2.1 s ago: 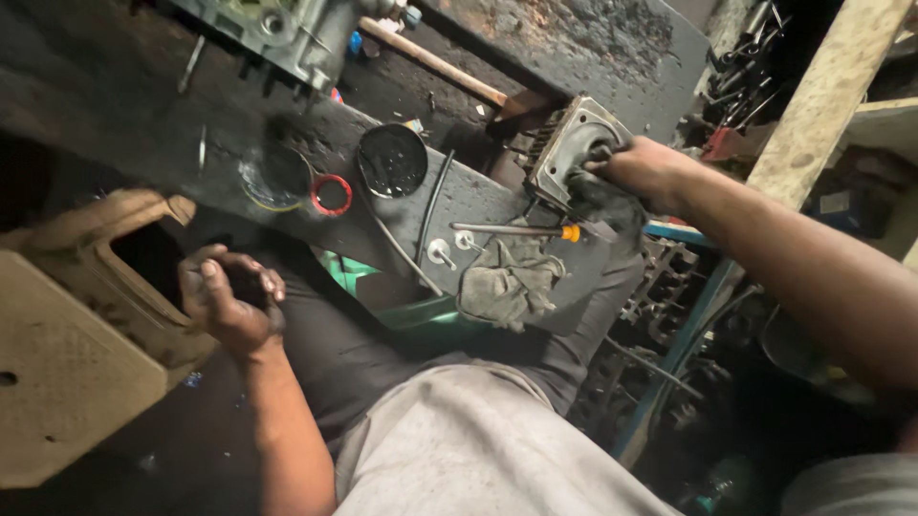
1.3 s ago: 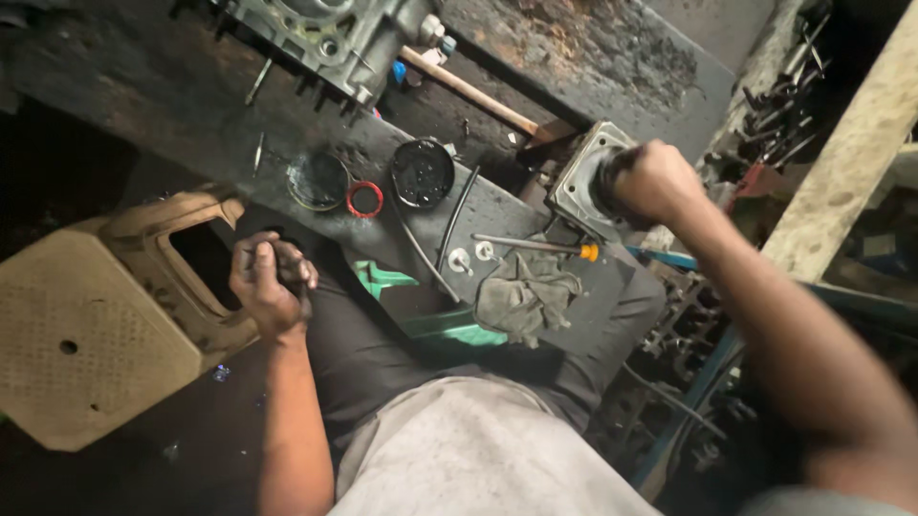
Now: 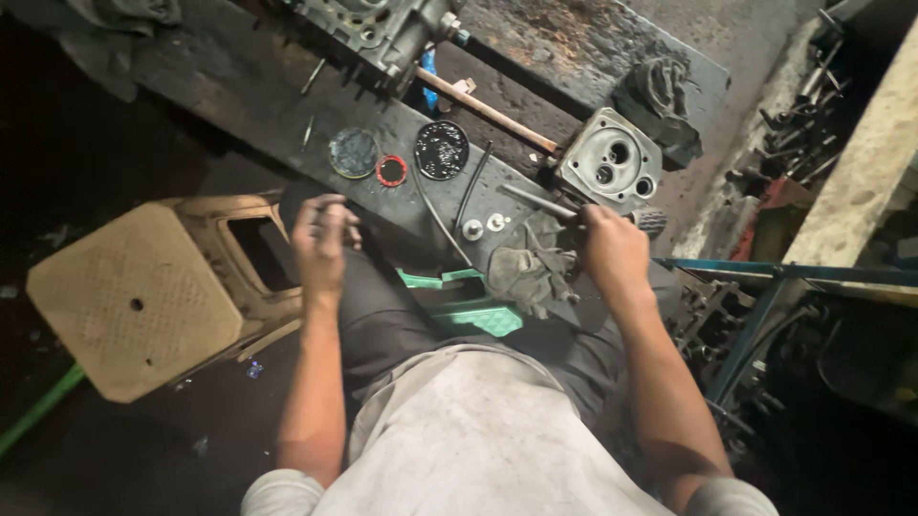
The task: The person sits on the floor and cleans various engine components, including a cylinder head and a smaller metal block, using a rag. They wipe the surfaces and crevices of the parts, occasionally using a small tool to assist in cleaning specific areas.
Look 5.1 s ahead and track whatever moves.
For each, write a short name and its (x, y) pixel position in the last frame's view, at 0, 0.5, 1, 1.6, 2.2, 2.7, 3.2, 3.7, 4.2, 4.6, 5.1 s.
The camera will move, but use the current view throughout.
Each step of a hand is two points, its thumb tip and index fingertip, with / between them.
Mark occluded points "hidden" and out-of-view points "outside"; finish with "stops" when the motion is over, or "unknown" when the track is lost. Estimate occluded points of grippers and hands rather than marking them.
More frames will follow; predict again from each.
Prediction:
light grey rag: (534, 272) (534, 272) (534, 272) (539, 267) (587, 340) (643, 269) (630, 174) (640, 169) (659, 196) (623, 193) (611, 302)
valve lapping stick with orange suction cup: (559, 209) (525, 252) (412, 176) (422, 182) (430, 177) stops
left hand: (336, 206)/(341, 200) (479, 304)/(477, 281) (430, 226)/(429, 226) (485, 253)/(458, 240) (593, 336)/(587, 316) (619, 300)/(635, 262) (585, 262)/(606, 222) (587, 266)/(588, 215) (602, 277)/(583, 214) (598, 278)/(584, 219) (594, 253)/(605, 223)
right hand: (586, 226)/(585, 219) (558, 268)/(530, 231) (546, 271)/(548, 250) (552, 292)/(570, 277) (617, 346)/(624, 301) (655, 280)/(649, 254) (645, 182)/(632, 157) (633, 168)/(639, 177) (631, 167)/(640, 180) (620, 203)/(628, 197) (627, 286)/(619, 282)

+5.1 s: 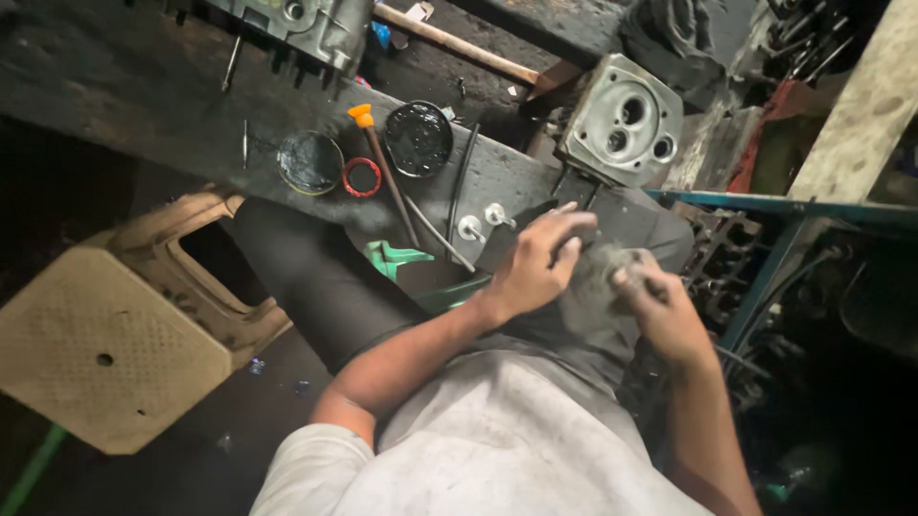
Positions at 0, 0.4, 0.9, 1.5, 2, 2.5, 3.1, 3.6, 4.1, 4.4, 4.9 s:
light grey rag: (602, 290) (615, 325) (572, 350) (621, 342) (542, 350) (586, 336) (519, 340) (551, 381) (555, 380) (545, 377) (615, 343)
steel engine valve: (470, 228) (470, 228) (470, 228) (448, 240) (519, 300) (598, 269) (498, 304) (541, 340) (562, 367) (538, 351) (451, 226)
left hand: (583, 252)/(594, 214) (597, 347)/(610, 325) (557, 367)/(553, 359) (479, 249)/(475, 240) (544, 343)/(550, 332) (512, 364)/(516, 358) (529, 300)/(533, 297) (576, 388)/(591, 380) (594, 389)/(591, 375) (554, 378)/(562, 357) (486, 248)/(481, 227)
right hand: (622, 279)/(612, 273) (631, 332)/(640, 324) (563, 404)/(559, 352) (631, 352)/(627, 307) (559, 377)/(562, 322) (627, 356)/(653, 319) (541, 377)/(554, 376) (591, 375)/(567, 342) (580, 402)/(581, 337) (571, 362)/(546, 330) (662, 326)/(616, 293)

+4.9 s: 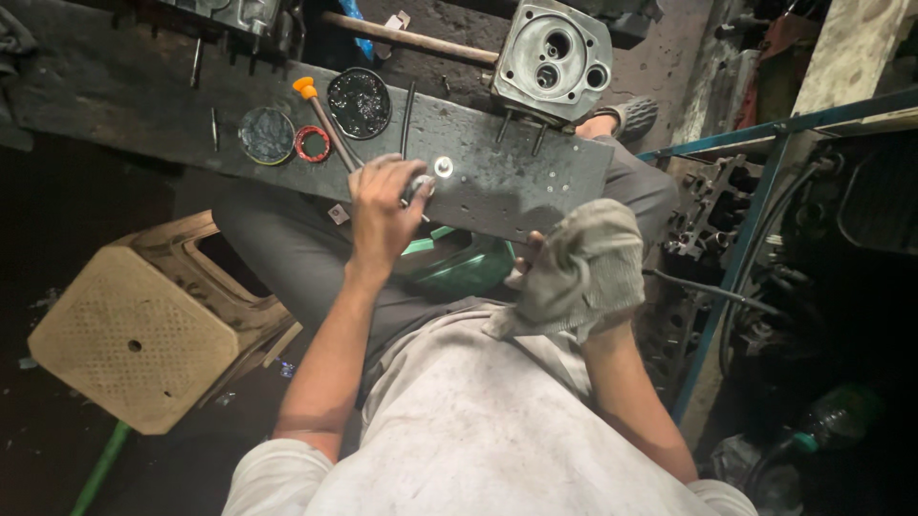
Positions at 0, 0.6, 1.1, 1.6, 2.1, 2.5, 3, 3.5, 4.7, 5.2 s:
light grey rag: (581, 272) (500, 262) (516, 273) (556, 214) (542, 166) stops
steel engine valve: (419, 186) (427, 163) stops
steel engine valve: (443, 168) (484, 218) (502, 229) (519, 205) (457, 130) stops
left hand: (432, 187)/(422, 166) (484, 191)/(491, 188) (498, 205)/(483, 200) (502, 194)/(501, 179) (464, 164)/(455, 130) (271, 199)/(218, 202) (266, 214)/(235, 225) (273, 213)/(232, 213) (394, 221)/(380, 201) (428, 192)/(430, 184)
right hand: (607, 237)/(563, 215) (514, 262)/(500, 229) (532, 265)/(518, 229) (550, 221)/(567, 200) (642, 172)/(674, 155) (614, 185)/(661, 180) (629, 176)/(672, 164) (631, 179)/(664, 170) (580, 164)/(573, 156) (343, 152)/(304, 97)

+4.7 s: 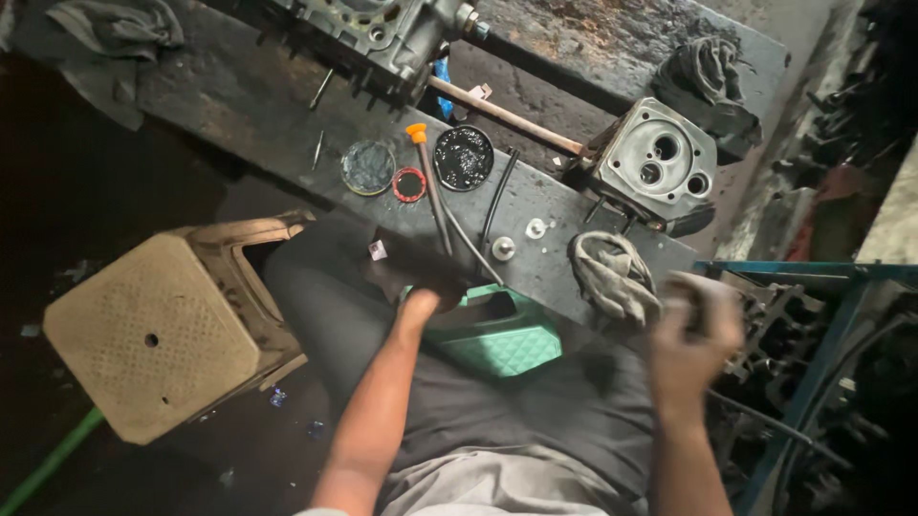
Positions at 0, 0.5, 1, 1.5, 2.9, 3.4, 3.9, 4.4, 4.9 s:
left hand: (443, 280)/(431, 256) (484, 257)/(486, 247) (485, 260)/(487, 256) (481, 257)/(480, 252) (491, 260)/(487, 247) (473, 242)/(467, 227) (477, 238)/(473, 225) (487, 258)/(486, 247) (488, 257)/(487, 247)
right hand: (682, 295)/(675, 284) (421, 233)/(393, 169) (405, 236)/(377, 173) (692, 193)/(681, 159) (633, 212)/(652, 176) (358, 251)/(377, 174) (375, 248)/(378, 173) (689, 137)/(699, 96) (685, 124)/(693, 102)

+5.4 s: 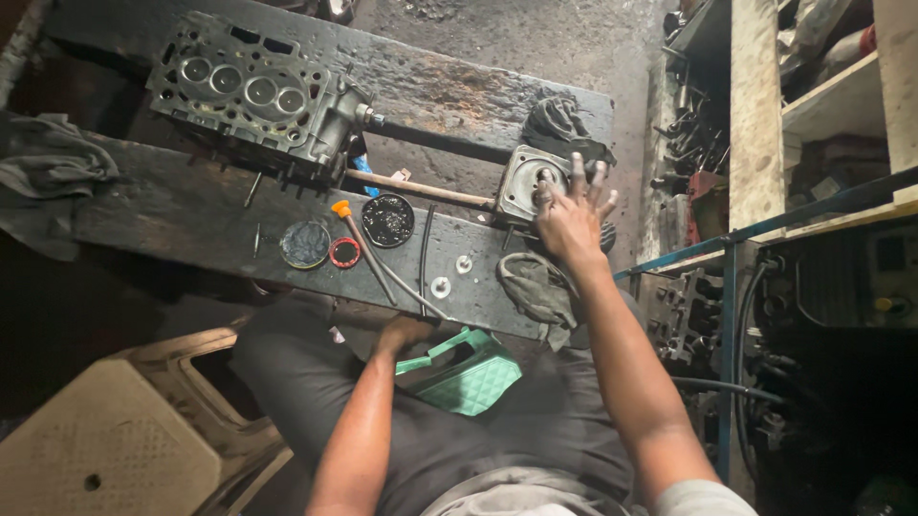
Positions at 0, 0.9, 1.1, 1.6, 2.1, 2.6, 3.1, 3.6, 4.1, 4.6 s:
steel engine valve: (463, 264) (463, 264) (463, 257) (372, 208) (334, 227) (338, 231) (522, 180) (555, 193) (540, 199) (533, 202)
right hand: (543, 190)/(545, 176) (476, 274)/(497, 243) (446, 261)/(459, 247) (374, 220)/(379, 211) (330, 248)/(320, 212) (339, 247)/(319, 220) (513, 180)/(520, 158) (550, 194)/(563, 171) (552, 231)/(562, 178) (431, 292)/(434, 276)

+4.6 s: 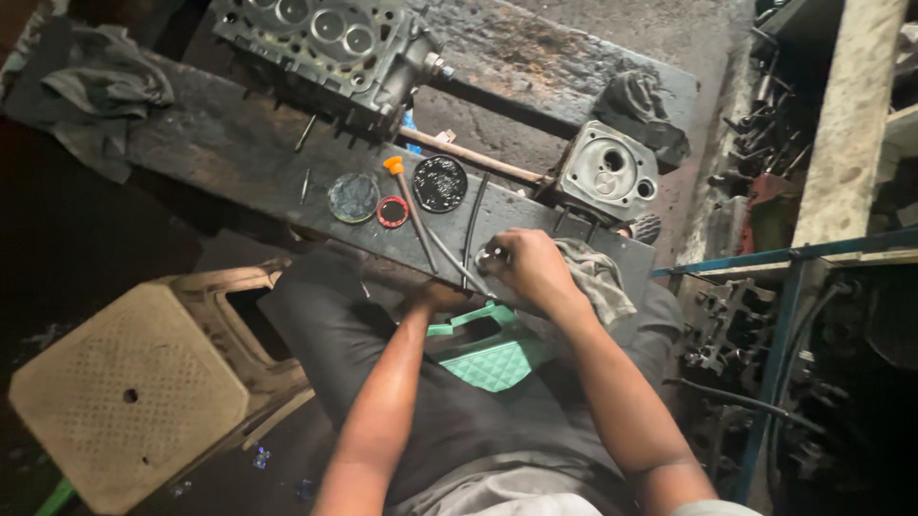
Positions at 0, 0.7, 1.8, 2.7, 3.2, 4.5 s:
steel engine valve: (491, 258) (419, 206) (653, 143) (624, 151) (608, 160) hidden
small single-cylinder head: (605, 172) (605, 172) (605, 172) (605, 172) (605, 172) (646, 192)
left hand: (471, 294)/(467, 289) (474, 296)/(470, 290) (472, 304)/(460, 299) (478, 301)/(459, 301) (482, 300)/(459, 301) (573, 342)/(559, 320)
right hand: (484, 264)/(489, 248) (410, 223)/(404, 183) (654, 141)/(677, 120) (625, 149)/(643, 125) (611, 169)/(639, 138) (656, 182)/(713, 160)

